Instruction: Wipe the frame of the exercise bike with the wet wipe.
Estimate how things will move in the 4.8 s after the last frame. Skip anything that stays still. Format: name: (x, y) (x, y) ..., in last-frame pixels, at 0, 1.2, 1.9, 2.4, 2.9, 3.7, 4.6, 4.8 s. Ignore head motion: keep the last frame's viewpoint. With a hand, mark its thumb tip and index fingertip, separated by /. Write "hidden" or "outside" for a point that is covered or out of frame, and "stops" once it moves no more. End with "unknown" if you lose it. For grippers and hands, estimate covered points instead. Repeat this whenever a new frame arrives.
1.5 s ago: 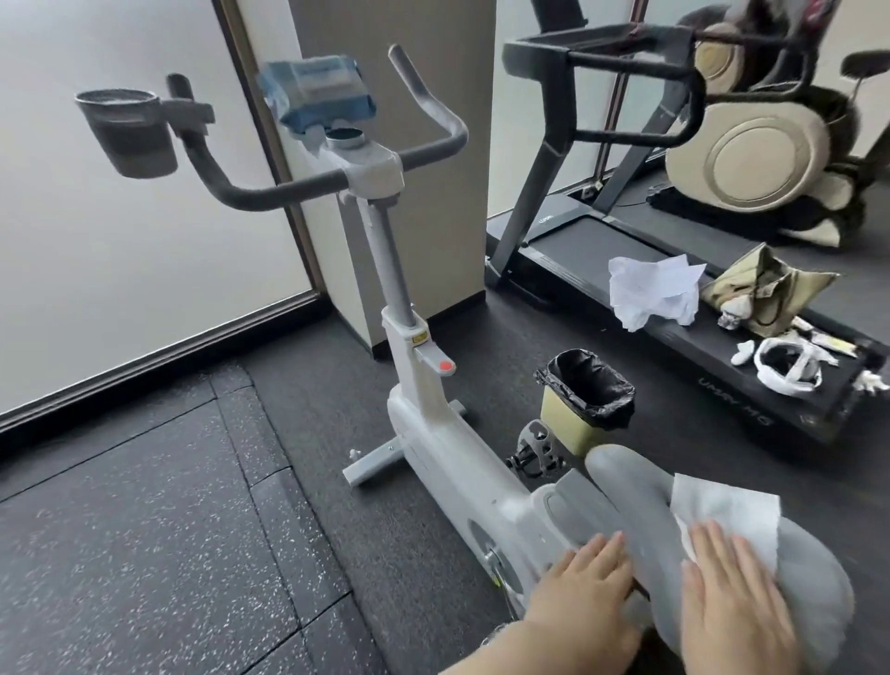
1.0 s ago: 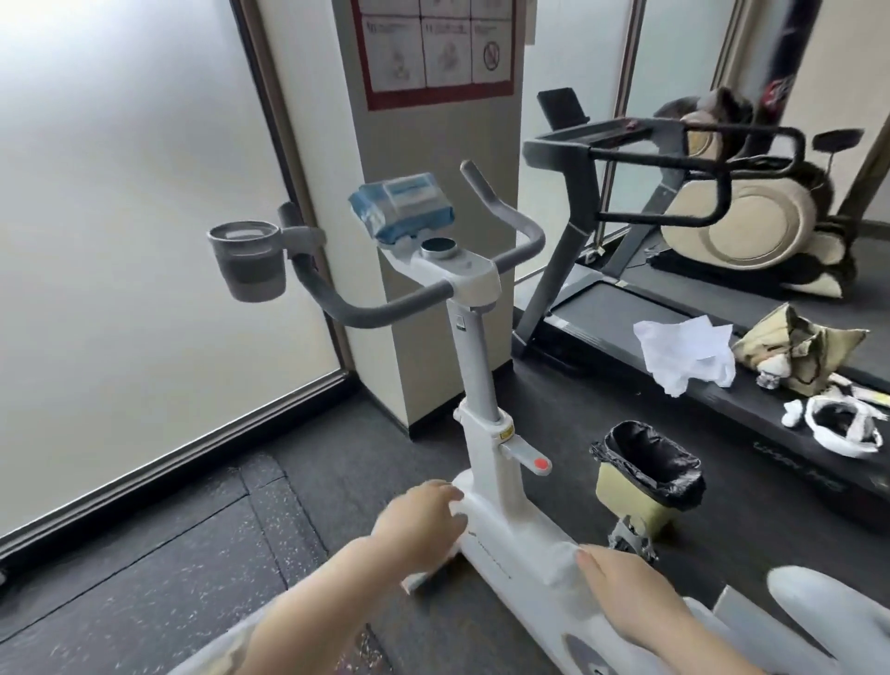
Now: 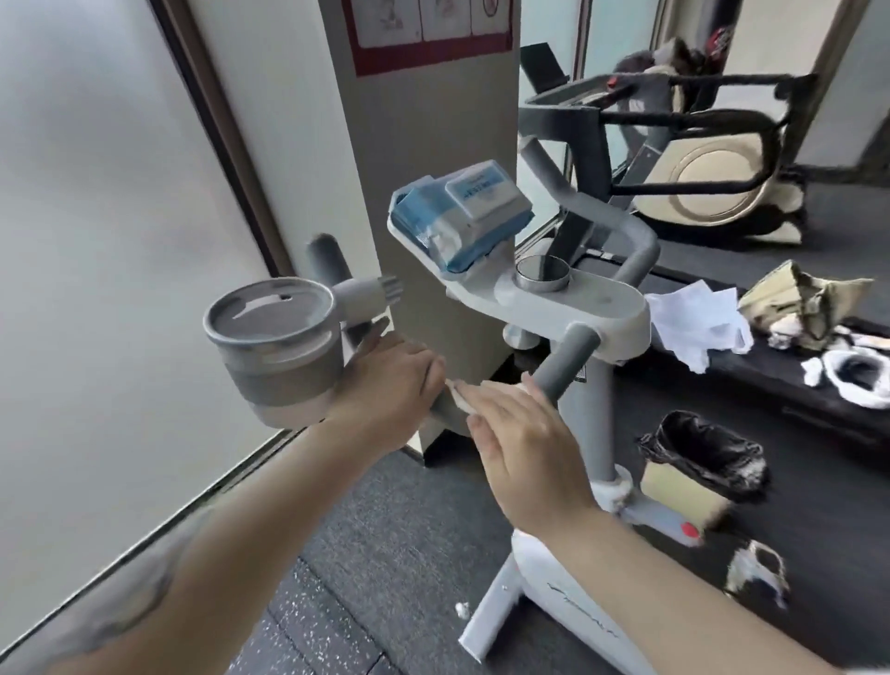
white wet wipe: (463, 395) (487, 394) (474, 395) (484, 397) (542, 354) (593, 283) (547, 251) (513, 254)
left hand: (435, 358)/(434, 379) (432, 379)/(436, 380) (424, 385)/(432, 356) (437, 392)/(449, 381) (542, 409)/(519, 402) (582, 368)/(556, 362) (562, 351)/(571, 359) (558, 351)/(567, 361)
right hand: (483, 407)/(466, 386) (514, 401)/(495, 383) (466, 419)/(474, 378) (475, 421)/(473, 389) (567, 363)/(551, 343) (597, 320)/(560, 302) (549, 273)/(525, 259) (523, 263)/(507, 266)

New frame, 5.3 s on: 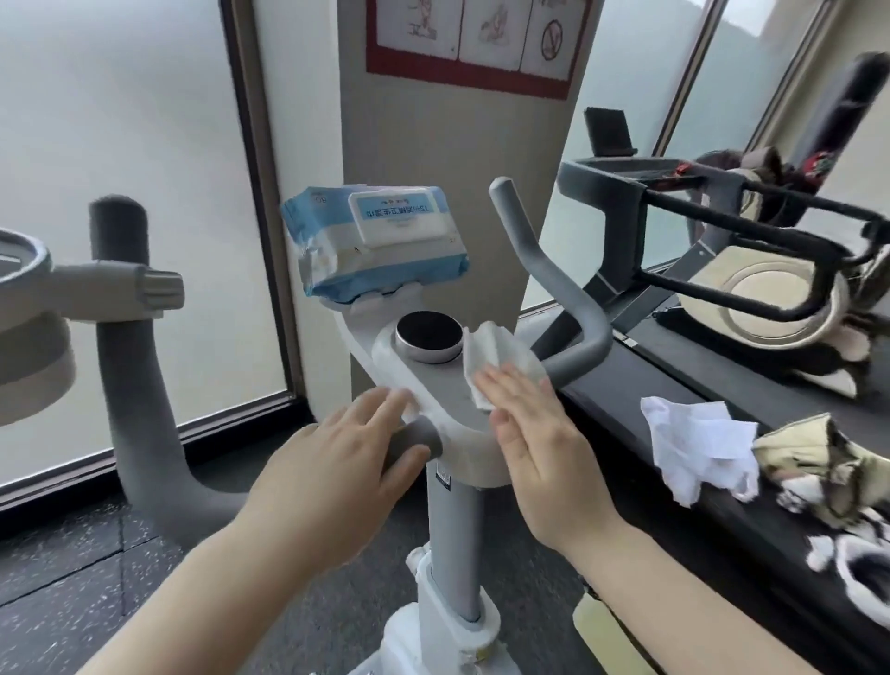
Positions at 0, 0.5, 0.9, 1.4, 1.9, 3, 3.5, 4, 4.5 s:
white wet wipe: (498, 356) (515, 363) (566, 325) (575, 294) (506, 211) (542, 355) (563, 444) (514, 498) (419, 501)
left hand: (425, 434)/(420, 383) (501, 410)/(491, 360) (505, 404)/(492, 383) (533, 407)/(529, 386) (535, 417)/(537, 399) (456, 436)/(464, 360) (413, 438)/(402, 423) (373, 472)/(365, 433) (281, 499)/(301, 455)
right hand: (494, 404)/(471, 369) (534, 376)/(507, 358) (577, 329)/(578, 294) (572, 306)/(592, 284) (502, 200)/(519, 208) (566, 372)/(561, 341) (547, 453)/(525, 439) (501, 526)/(487, 497) (463, 503)/(440, 478)

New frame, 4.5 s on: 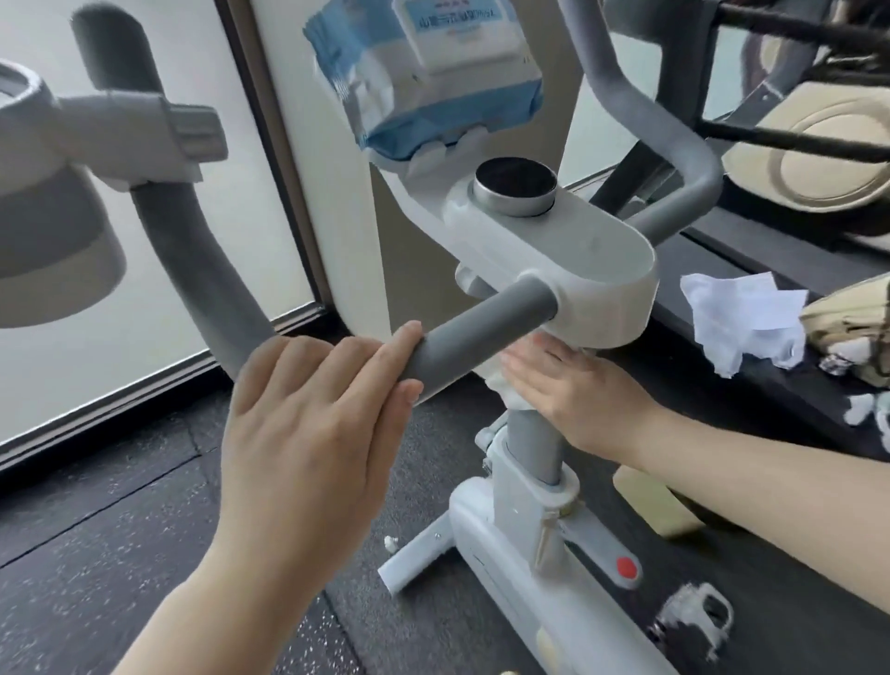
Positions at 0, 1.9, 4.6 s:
white wet wipe: (503, 379) (516, 402) (554, 374)
left hand: (398, 370)/(403, 325) (514, 373)/(567, 284) (662, 261)/(608, 225)
right hand: (555, 375)/(520, 355) (566, 429)/(527, 391) (577, 387)/(516, 402)

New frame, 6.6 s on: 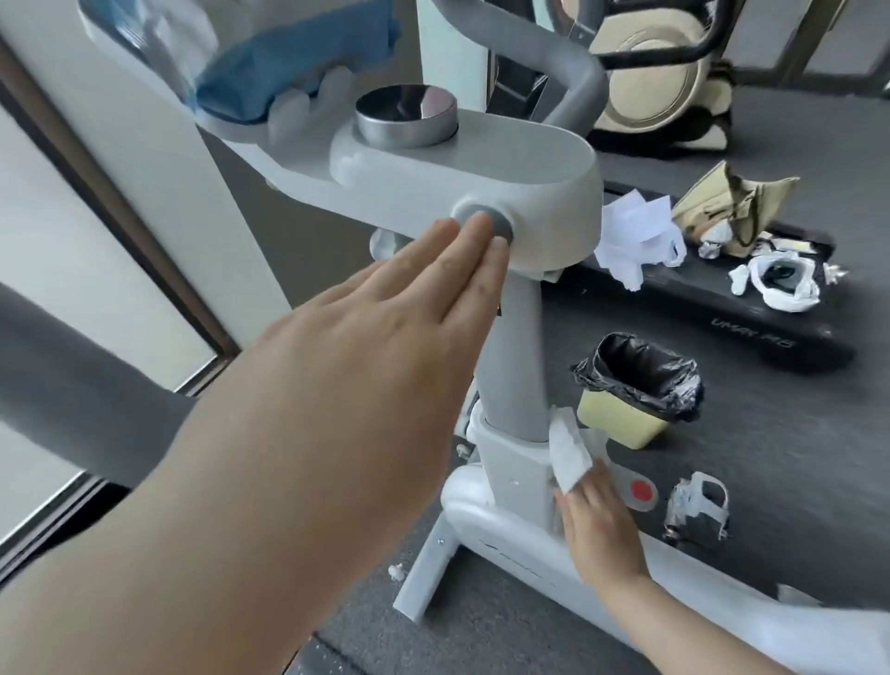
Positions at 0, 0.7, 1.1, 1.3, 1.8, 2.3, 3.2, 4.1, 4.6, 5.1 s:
white wet wipe: (570, 451) (539, 462) (523, 468) (541, 446) (491, 470) (512, 491) (514, 453) (511, 489) (530, 502) (572, 504)
left hand: (436, 353)/(478, 238) (445, 318)/(508, 249) (491, 468)/(491, 397) (542, 415)/(519, 357) (534, 391)/(535, 356) (526, 406)/(523, 371) (517, 405)/(514, 373) (499, 434)/(492, 400) (495, 443)/(474, 420) (494, 453)/(473, 433)

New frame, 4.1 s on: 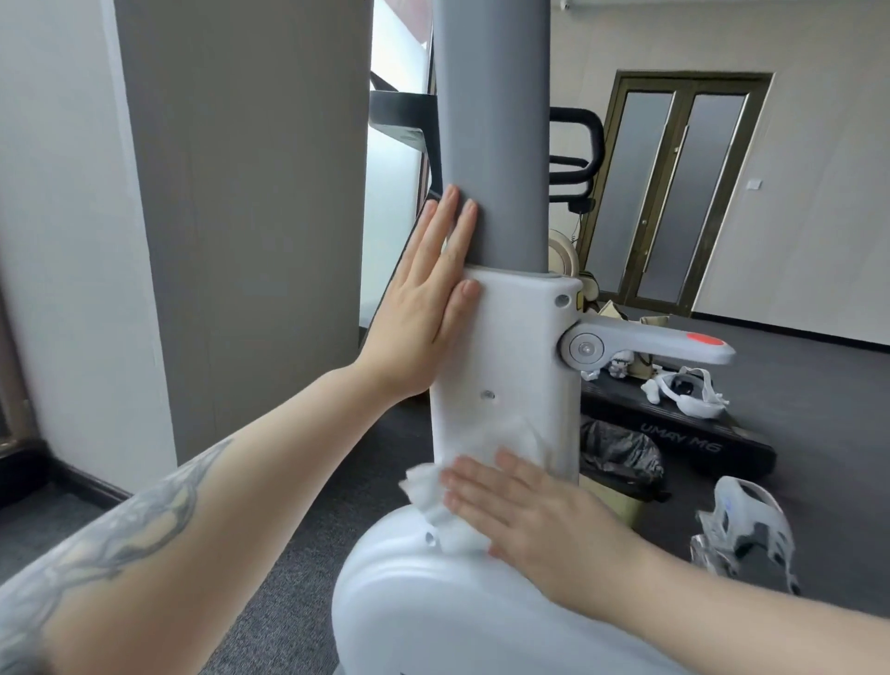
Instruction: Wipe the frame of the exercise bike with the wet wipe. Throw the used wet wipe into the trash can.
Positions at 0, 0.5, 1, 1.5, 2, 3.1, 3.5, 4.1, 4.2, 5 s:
white wet wipe: (473, 487) (507, 501) (591, 427) (719, 377) (687, 320) outside hidden hidden hidden outside
left hand: (471, 268)/(461, 202) (460, 303)/(432, 238) (460, 317)/(429, 251) (560, 319)/(561, 253) (562, 322)/(560, 271) unknown
right hand: (500, 534)/(460, 478) (553, 537)/(492, 493) (547, 462)/(555, 399) (742, 358)/(706, 381) (646, 354)/(632, 350) outside unknown

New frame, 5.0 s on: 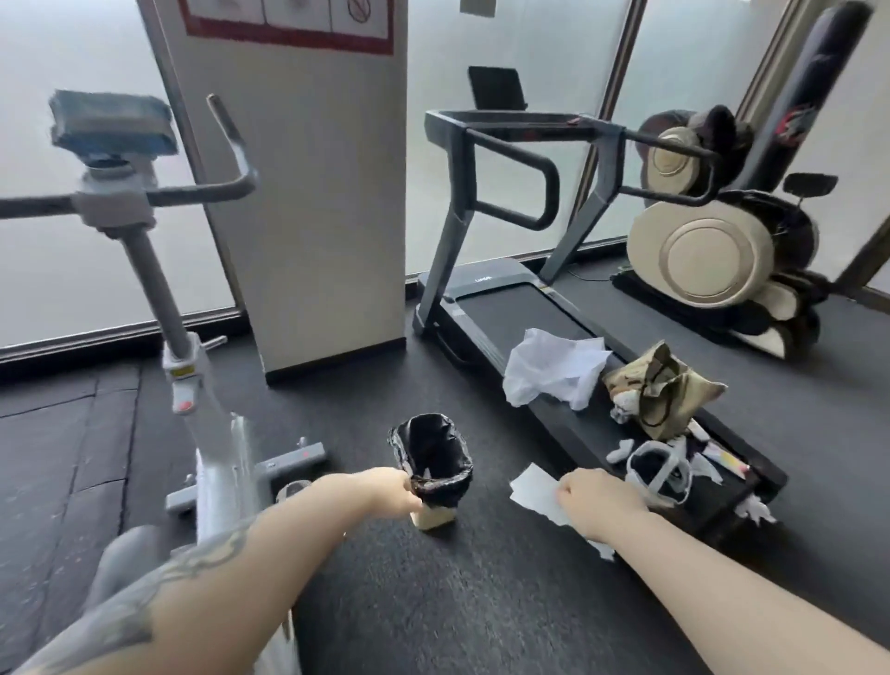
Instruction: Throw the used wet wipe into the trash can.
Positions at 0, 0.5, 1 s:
white wet wipe: (548, 500) (466, 429) (439, 420)
left hand: (421, 501)/(408, 499) (383, 472)/(371, 478) (383, 425)/(379, 428)
right hand: (580, 496)/(568, 502) (480, 414)/(480, 424) (446, 415)/(448, 423)

